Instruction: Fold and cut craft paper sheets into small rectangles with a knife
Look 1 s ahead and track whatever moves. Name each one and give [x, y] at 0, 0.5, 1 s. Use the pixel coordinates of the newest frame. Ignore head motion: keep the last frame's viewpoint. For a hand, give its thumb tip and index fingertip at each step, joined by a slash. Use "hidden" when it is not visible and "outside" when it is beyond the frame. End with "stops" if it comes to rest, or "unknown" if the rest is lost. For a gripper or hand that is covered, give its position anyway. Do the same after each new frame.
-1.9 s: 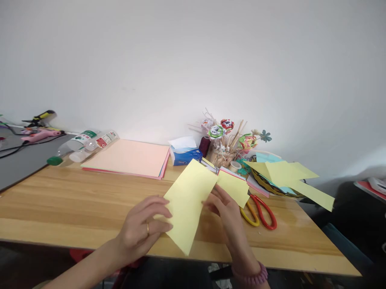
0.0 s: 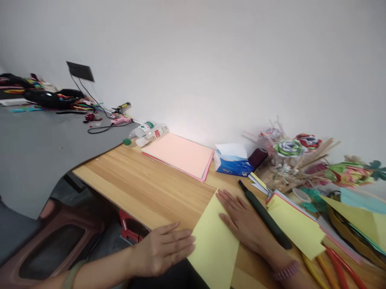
yellow craft paper: [216, 241] [214, 242] [214, 257]
left hand: [179, 258]/[194, 250] [179, 226]/[201, 225] [183, 242]/[208, 241]
right hand: [221, 215]/[217, 195] [232, 223]/[223, 205] outside/[221, 262]

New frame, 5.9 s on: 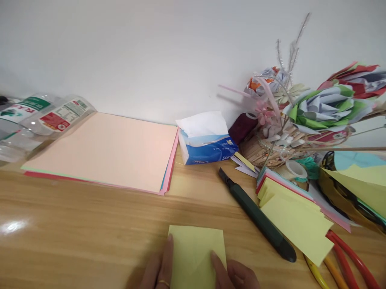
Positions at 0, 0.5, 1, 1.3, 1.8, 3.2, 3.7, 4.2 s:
yellow craft paper: hidden hidden [191, 276] outside [196, 283] [197, 276] stops

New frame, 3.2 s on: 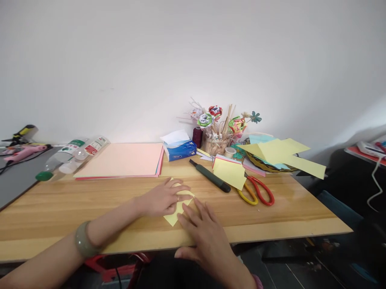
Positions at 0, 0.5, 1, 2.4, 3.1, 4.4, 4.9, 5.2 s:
dark green utility knife: [210, 177] [210, 177] [210, 177] [223, 217] [209, 248] [208, 246] [208, 245] [208, 240]
left hand: [173, 204]/[191, 200] [183, 213]/[192, 191] [181, 204]/[191, 189] [176, 225]/[187, 199] [179, 215]/[188, 202] [181, 209]/[192, 199] stops
right hand: [175, 262]/[177, 217] [190, 213]/[190, 193] [179, 241]/[177, 216] [230, 233]/[223, 209] [226, 270]/[212, 242] [223, 270]/[210, 240] [221, 268]/[210, 239] [219, 260]/[208, 233]

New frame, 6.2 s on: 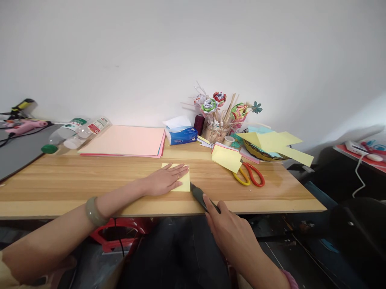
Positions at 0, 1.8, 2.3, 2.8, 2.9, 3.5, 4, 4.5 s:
dark green utility knife: [204, 201] [224, 183] [214, 193] [202, 209] stops
right hand: [212, 214]/[205, 195] [228, 190]/[223, 177] [224, 209]/[217, 191] [216, 226]/[203, 207] [214, 227]/[202, 206] [214, 227]/[204, 206] stops

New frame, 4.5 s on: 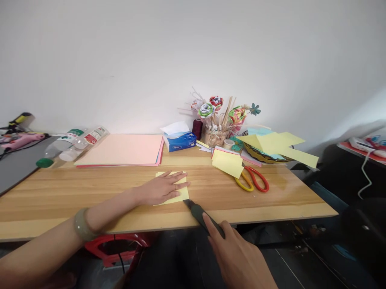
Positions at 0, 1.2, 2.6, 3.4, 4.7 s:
dark green utility knife: [204, 219] [205, 210] [203, 194] [200, 181] [205, 225]
left hand: [180, 194]/[191, 184] [181, 193]/[184, 174] [180, 193]/[183, 170] [180, 193]/[184, 170] [169, 202]/[174, 183]
right hand: [217, 237]/[206, 214] [218, 227]/[206, 206] [214, 209]/[204, 191] [207, 192]/[201, 179] [223, 243]/[209, 222]

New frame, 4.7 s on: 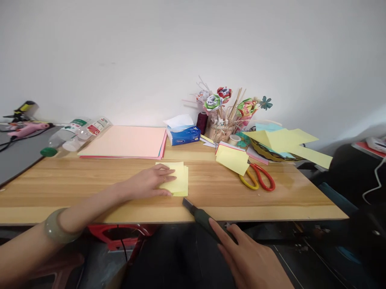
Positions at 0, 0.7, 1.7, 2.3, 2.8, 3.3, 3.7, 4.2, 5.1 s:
yellow craft paper: [173, 178] [172, 179] [172, 180] [172, 180] [172, 179] [173, 180] [172, 180] [173, 179] [163, 179]
dark green utility knife: [207, 222] [203, 217] [206, 218] [207, 216] [206, 205] [204, 192] [202, 182] [205, 163] [213, 166]
left hand: [171, 196]/[176, 178] [171, 195]/[176, 178] [180, 187]/[191, 177] unknown
right hand: [225, 242]/[211, 220] [220, 238]/[207, 215] [220, 243]/[209, 217] [224, 243]/[209, 215] [222, 231]/[208, 204] [223, 218]/[206, 192] [215, 202]/[204, 183] [212, 176]/[207, 164] [178, 170]/[174, 164]

